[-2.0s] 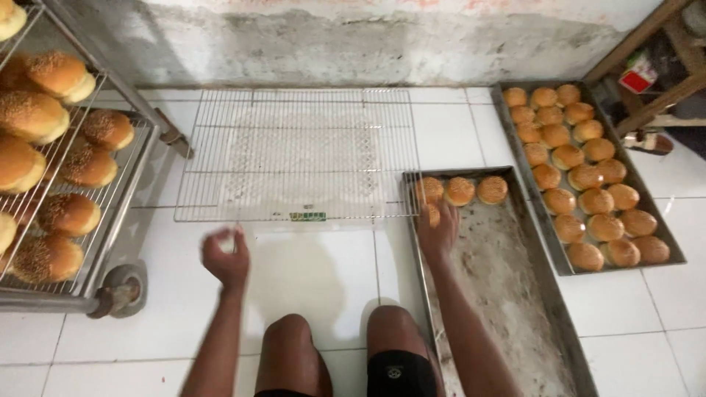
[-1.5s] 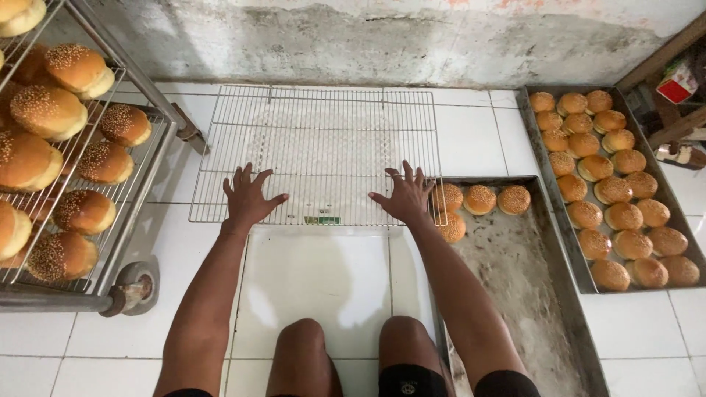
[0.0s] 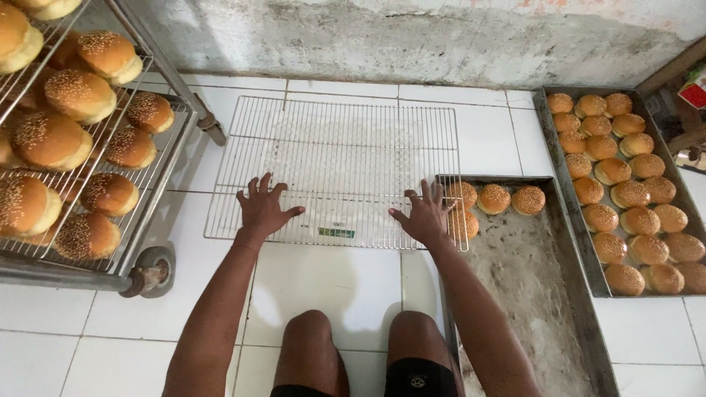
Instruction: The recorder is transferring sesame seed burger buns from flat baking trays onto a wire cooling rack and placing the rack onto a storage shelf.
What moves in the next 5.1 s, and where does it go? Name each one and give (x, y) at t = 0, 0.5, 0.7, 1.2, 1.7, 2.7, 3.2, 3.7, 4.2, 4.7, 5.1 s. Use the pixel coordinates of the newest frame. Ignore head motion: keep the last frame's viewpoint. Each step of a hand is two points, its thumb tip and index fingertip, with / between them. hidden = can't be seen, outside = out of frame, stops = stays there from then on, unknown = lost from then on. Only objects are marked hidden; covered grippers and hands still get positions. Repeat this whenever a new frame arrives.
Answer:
wire cooling rack: (341, 169) (342, 185) (341, 187) (341, 188) (341, 185) (339, 189) (337, 191) (338, 190) (347, 196) stops
white plastic basket: (342, 174) (342, 190) (342, 192) (345, 199) stops
left hand: (303, 211)/(284, 188) (304, 229)/(283, 205) (304, 232)/(283, 208) (304, 234)/(283, 211) (303, 229)/(283, 206) (303, 232)/(281, 204) (302, 232)/(281, 201) (298, 231)/(279, 200) (310, 235)/(289, 202) (461, 325)/(452, 313) (464, 301)/(462, 273)
right hand: (389, 212)/(406, 193) (392, 228)/(409, 208) (392, 230)/(409, 209) (392, 230)/(410, 210) (390, 228)/(410, 211) (388, 233)/(410, 210) (385, 232)/(408, 206) (384, 232)/(406, 207) (396, 237)/(422, 211) (479, 278)/(497, 269) (464, 277)/(487, 262)

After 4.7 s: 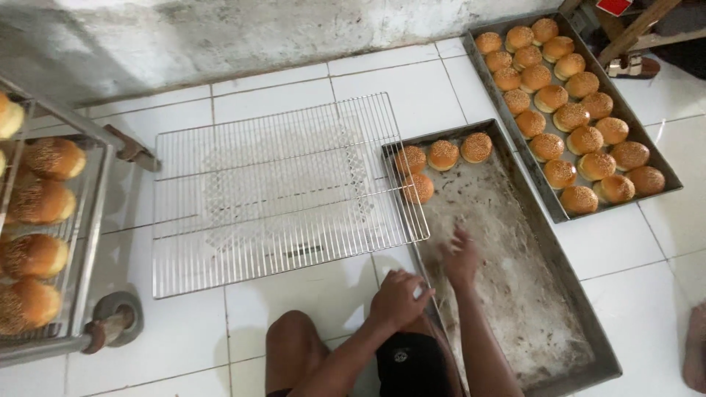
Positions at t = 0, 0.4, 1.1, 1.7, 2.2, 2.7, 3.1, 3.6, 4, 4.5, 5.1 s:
sesame seed bun: (417, 189) (417, 189) (417, 189) (417, 189) (419, 198) (441, 215) (455, 237) (458, 251) (426, 225) (384, 143) (369, 113)
left hand: (431, 291)/(421, 282) (434, 265)/(425, 239) (426, 256)/(416, 226) (408, 249)/(396, 217) (432, 243)/(420, 208) (439, 249)/(428, 214) (448, 269)/(438, 233) (447, 271)/(434, 243) (420, 251)/(400, 220) (383, 167)/(364, 142) (373, 137)/(354, 115)
right hand: (443, 239)/(458, 226) (431, 240)/(449, 220) (428, 243)/(450, 225) (422, 234)/(441, 215) (415, 217)/(434, 201) (429, 235)/(449, 221) (441, 259)/(466, 241) (442, 269)/(470, 249) (413, 246)/(442, 218) (377, 168)/(405, 147) (363, 137)/(388, 119)

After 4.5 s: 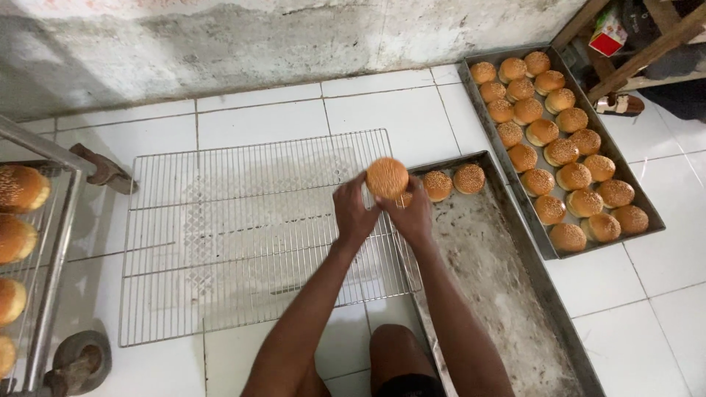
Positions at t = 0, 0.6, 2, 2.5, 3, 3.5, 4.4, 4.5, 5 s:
sesame seed bun: (387, 178) (371, 145) stops
left hand: (384, 200)/(365, 172) (372, 166)/(353, 141) (291, 263)/(260, 227) (289, 263)/(258, 228) (292, 266)/(261, 231) (405, 348)/(383, 301) (421, 301)/(413, 272) (416, 291)/(407, 261) (413, 270)/(404, 240)
right hand: (377, 201)/(407, 179) (363, 166)/(389, 147) (401, 231)/(409, 210) (401, 230)/(408, 210) (401, 231)/(410, 212) (425, 273)/(438, 250) (417, 265)/(431, 244) (412, 258)/(429, 236) (411, 230)/(431, 211)

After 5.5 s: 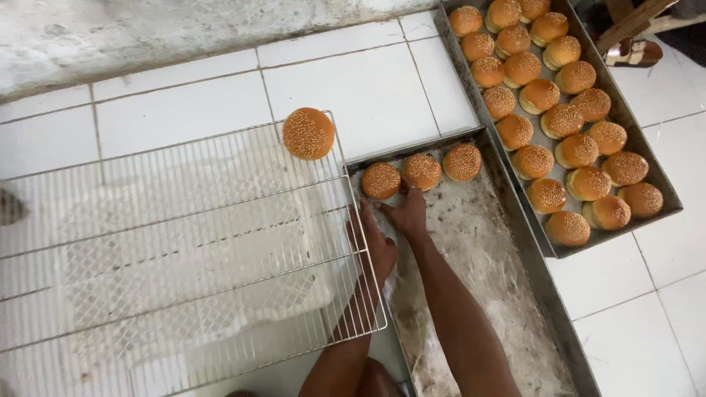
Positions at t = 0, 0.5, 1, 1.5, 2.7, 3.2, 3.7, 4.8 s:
sesame seed bun: (381, 181) (381, 177) (377, 178) (396, 195) (379, 293) (344, 212) (325, 175) (322, 169)
left hand: (387, 238)/(361, 203) (384, 227)/(363, 186) (386, 219)/(358, 182) (394, 232)/(377, 199) (372, 330)/(343, 303) (340, 248)/(310, 216) (330, 210)/(295, 178) (341, 224)/(297, 186)
right hand: (377, 205)/(402, 176) (376, 204)/(401, 173) (373, 201)/(397, 170) (389, 213)/(412, 191) (366, 311)/(403, 276) (331, 239)/(371, 206) (314, 201)/(353, 167) (326, 214)/(363, 177)

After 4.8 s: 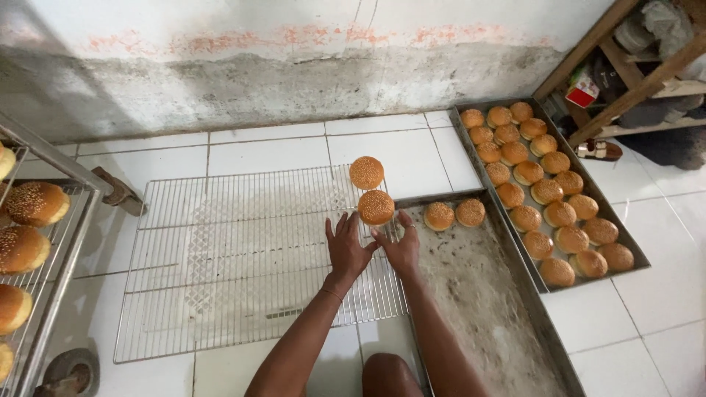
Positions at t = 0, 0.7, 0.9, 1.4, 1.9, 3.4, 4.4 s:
left hand: (384, 243)/(356, 213) (459, 376)/(452, 333) (449, 359)/(442, 318) (434, 345)/(440, 303) (437, 338)/(439, 302) (434, 345)/(442, 309) (438, 341)/(444, 303)
right hand: (374, 235)/(401, 213) (450, 332)/(476, 313) (444, 353)/(473, 327) (440, 364)/(468, 327) (444, 359)/(469, 325) (457, 361)/(475, 328) (453, 359)/(476, 318)

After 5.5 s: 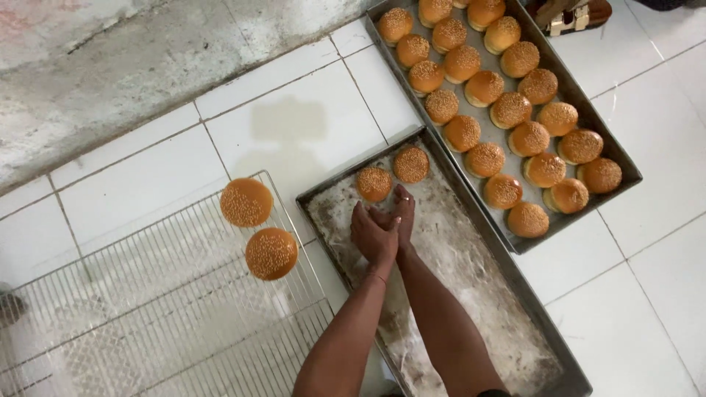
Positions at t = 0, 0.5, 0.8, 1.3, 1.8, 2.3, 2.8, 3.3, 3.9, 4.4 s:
sesame seed bun: (374, 183) (373, 192) (375, 192) (380, 216) (389, 258) (324, 293) (308, 294) (306, 299) (302, 304) (298, 308)
left hand: (397, 218)/(356, 204) (396, 218)/(353, 191) (397, 221)/(357, 190) (406, 255)/(358, 215) (406, 314)/(362, 268) (351, 352)/(297, 322) (335, 338)/(281, 313) (335, 341)/(281, 314) (331, 345)/(280, 317) (336, 370)/(272, 352)
right hand: (368, 209)/(398, 187) (364, 206)/(391, 183) (365, 207)/(390, 182) (369, 236)/(397, 210) (375, 290)/(406, 256) (313, 338)/(343, 289) (298, 340)/(323, 290) (300, 336)/(323, 288) (297, 342)/(321, 289) (304, 339)/(330, 282)

